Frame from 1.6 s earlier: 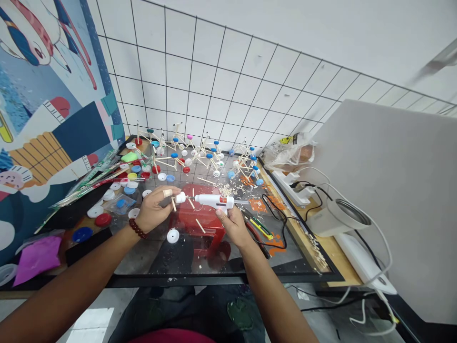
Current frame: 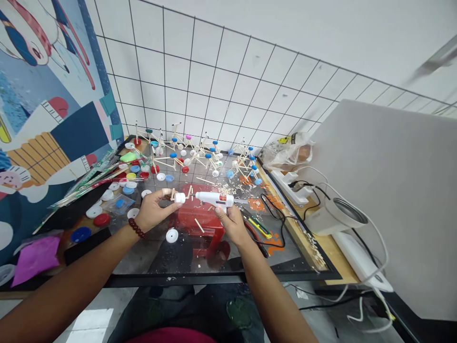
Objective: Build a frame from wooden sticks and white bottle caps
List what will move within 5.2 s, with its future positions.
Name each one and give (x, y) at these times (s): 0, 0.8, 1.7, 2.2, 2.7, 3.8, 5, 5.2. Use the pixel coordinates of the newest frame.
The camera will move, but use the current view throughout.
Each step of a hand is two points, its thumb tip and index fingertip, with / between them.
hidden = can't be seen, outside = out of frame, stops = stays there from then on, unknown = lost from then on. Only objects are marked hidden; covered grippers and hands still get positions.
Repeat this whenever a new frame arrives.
white hot glue gun: (216, 199) (215, 199) (219, 199) (225, 188) (221, 184) (208, 187) stops
white bottle cap with attached sticks: (180, 198) (169, 188) (179, 195) (174, 188) (174, 189) (174, 189) (177, 193) (178, 193)
short wooden stick: hidden hidden hidden (211, 205) (211, 205) hidden (184, 200) (185, 199)
left hand: (181, 204)/(178, 197) (174, 192)/(170, 182) (181, 196)/(178, 190) (173, 189)/(170, 185) (172, 190)/(170, 185) (172, 190)/(171, 185) (177, 193)/(175, 188) (177, 194)/(176, 188)
right hand: (216, 207)/(212, 202) (216, 206)/(212, 201) (218, 209)/(212, 203) (224, 194)/(225, 189) (219, 190)/(220, 186) (184, 218)/(188, 209) (185, 200)/(186, 200) (185, 200)/(186, 200)

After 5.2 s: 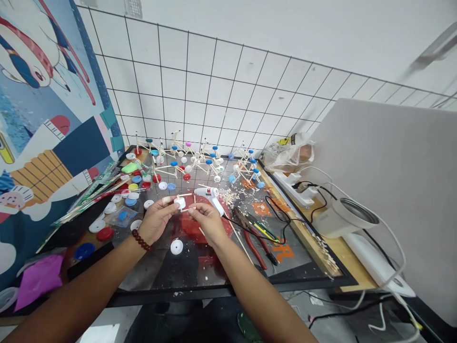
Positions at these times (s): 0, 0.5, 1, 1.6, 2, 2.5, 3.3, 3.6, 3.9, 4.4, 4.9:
short wooden stick: (188, 209) (189, 207) (189, 207) (189, 208) (187, 217) (185, 217) (184, 220) stops
left hand: (180, 204)/(178, 198) (181, 205)/(178, 198) (182, 205)/(179, 199) (181, 204)/(178, 198) (184, 210)/(181, 208) (178, 212)/(177, 205) (172, 202)/(176, 203) (170, 201)/(168, 202) (175, 208)/(181, 200) (177, 209)/(184, 204) (176, 212)/(184, 203)
right hand: (188, 210)/(189, 209) (189, 208)/(189, 208) (188, 208)/(190, 208) (189, 211)/(191, 204) (191, 220)/(187, 214) (191, 221)/(187, 216) (191, 217)/(186, 218) (192, 217)/(186, 217) (192, 217)/(187, 217) (192, 217)/(188, 218) (196, 218)/(189, 219)

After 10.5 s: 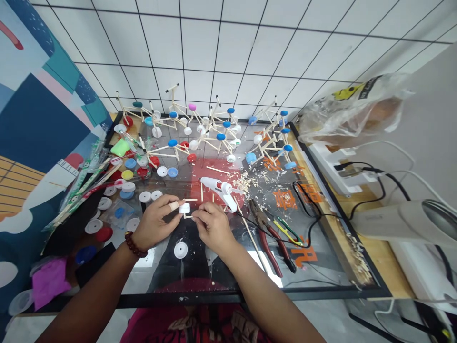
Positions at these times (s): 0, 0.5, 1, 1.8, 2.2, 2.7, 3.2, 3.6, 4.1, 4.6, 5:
right hand: (196, 217)/(191, 218) (197, 217)/(190, 219) (198, 220)/(193, 211) (200, 218)/(196, 220) (200, 218)/(196, 222) (204, 221)/(196, 209) (199, 222)/(194, 217) (197, 219)/(192, 220) stops

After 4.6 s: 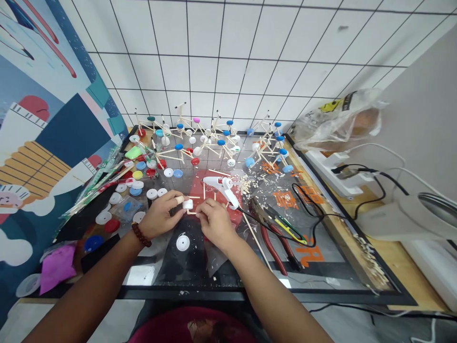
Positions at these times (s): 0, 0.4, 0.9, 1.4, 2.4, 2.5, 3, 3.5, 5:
left hand: (184, 208)/(191, 200) (184, 208)/(191, 200) (184, 209)/(191, 200) (182, 210)/(191, 197) (191, 204)/(184, 208) (191, 204)/(183, 208) (193, 204)/(186, 200) (193, 206)/(187, 203) (187, 205)/(191, 197)

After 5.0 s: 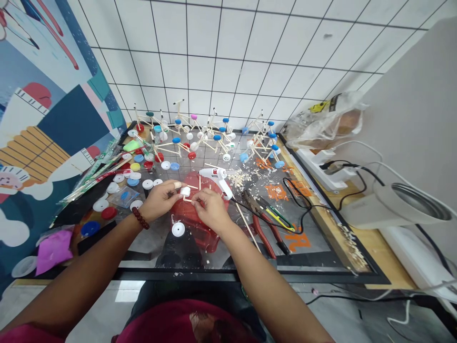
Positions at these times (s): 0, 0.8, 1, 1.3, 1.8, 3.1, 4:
left hand: (183, 194)/(187, 188) (183, 195)/(187, 188) (183, 195)/(187, 188) (183, 195)/(187, 188) (183, 195)/(187, 187) (168, 185)/(172, 173) (180, 194)/(185, 187)
right hand: (195, 203)/(192, 205) (195, 202)/(191, 204) (195, 202)/(191, 204) (195, 203)/(191, 204) (194, 204)/(191, 202) (218, 211)/(212, 210) (208, 196)/(197, 190)

